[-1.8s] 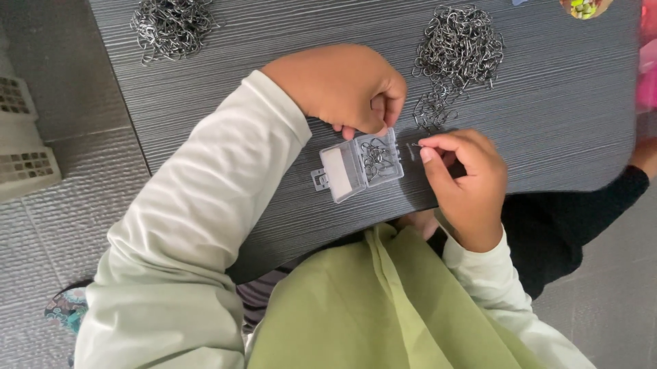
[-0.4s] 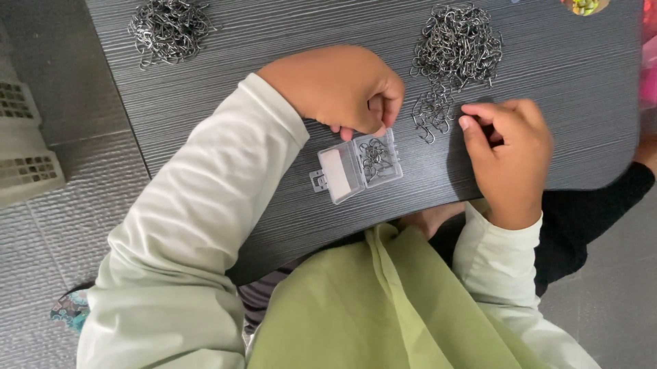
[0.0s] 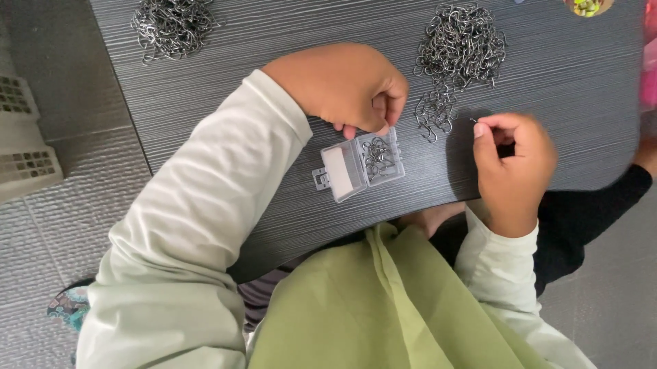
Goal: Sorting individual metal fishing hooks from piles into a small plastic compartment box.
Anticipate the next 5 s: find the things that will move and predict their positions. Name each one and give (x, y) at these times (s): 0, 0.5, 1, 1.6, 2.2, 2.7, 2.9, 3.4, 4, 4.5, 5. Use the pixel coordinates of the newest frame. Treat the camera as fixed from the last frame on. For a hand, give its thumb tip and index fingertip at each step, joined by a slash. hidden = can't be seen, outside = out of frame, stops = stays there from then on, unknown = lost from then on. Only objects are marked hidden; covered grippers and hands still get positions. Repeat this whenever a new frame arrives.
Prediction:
metal fishing hook: (473, 121) (408, 153) hidden hidden hidden hidden hidden hidden hidden hidden hidden
left hand: (368, 131)/(381, 130) (367, 131)/(381, 130) (367, 132)/(382, 131) (369, 133)/(379, 131) (369, 131)/(378, 131) (367, 132)/(379, 132) (367, 130)/(379, 132) (371, 131)/(378, 129) (372, 129)/(378, 129) (372, 123)/(381, 125) (379, 123)/(387, 125)
right hand: (479, 130)/(483, 126) (420, 162)/(425, 155) (462, 130)/(465, 119) (447, 129)/(454, 122) (416, 162)/(420, 153) (458, 134)/(462, 121) (450, 126)/(453, 109) (445, 121)/(449, 104) (452, 123)/(454, 110) (452, 122)/(447, 117) (455, 112)/(462, 110)

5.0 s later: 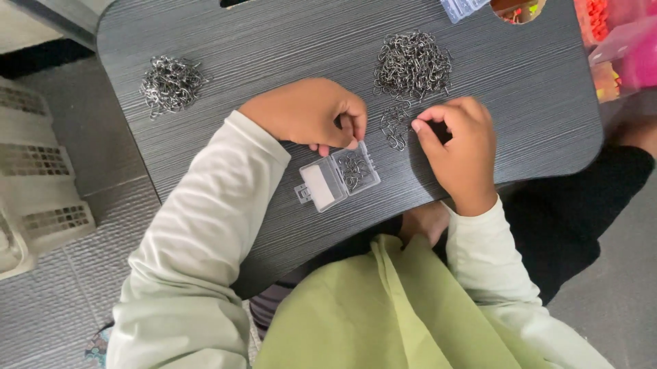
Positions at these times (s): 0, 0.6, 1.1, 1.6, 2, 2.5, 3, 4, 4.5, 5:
metal fishing hook: hidden hidden hidden (421, 124) (420, 125) (375, 163) hidden hidden hidden hidden
left hand: (345, 143)/(353, 143) (350, 140)/(359, 141) (349, 140)/(362, 143) (348, 137)/(359, 141) (351, 139)/(360, 140) (349, 137)/(359, 139) (350, 141)/(356, 142) (346, 133)/(354, 132) stops
right hand: (417, 122)/(422, 119) (403, 144)/(404, 139) (434, 136)/(438, 116) (425, 126)/(428, 127) (429, 127)/(431, 128) (382, 166)/(382, 163) (398, 115)/(405, 104) (401, 112)/(398, 107) (413, 102)/(406, 96) (393, 114)/(394, 112)

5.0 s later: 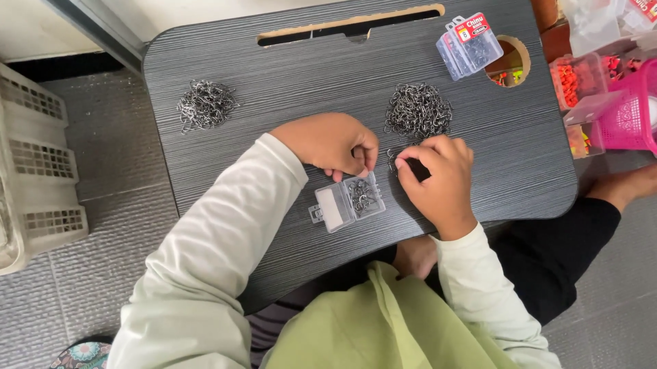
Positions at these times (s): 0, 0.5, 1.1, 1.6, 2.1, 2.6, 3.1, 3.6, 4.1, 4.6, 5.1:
right hand: (399, 161)/(401, 158) (398, 163)/(400, 161) (404, 182)/(413, 177) (412, 180)/(413, 177) (393, 172)/(387, 163) (386, 174)/(385, 168) (386, 172)/(389, 173) (384, 204)/(384, 201) (413, 177)/(412, 171) (395, 172)/(399, 171) (408, 174)/(406, 165)

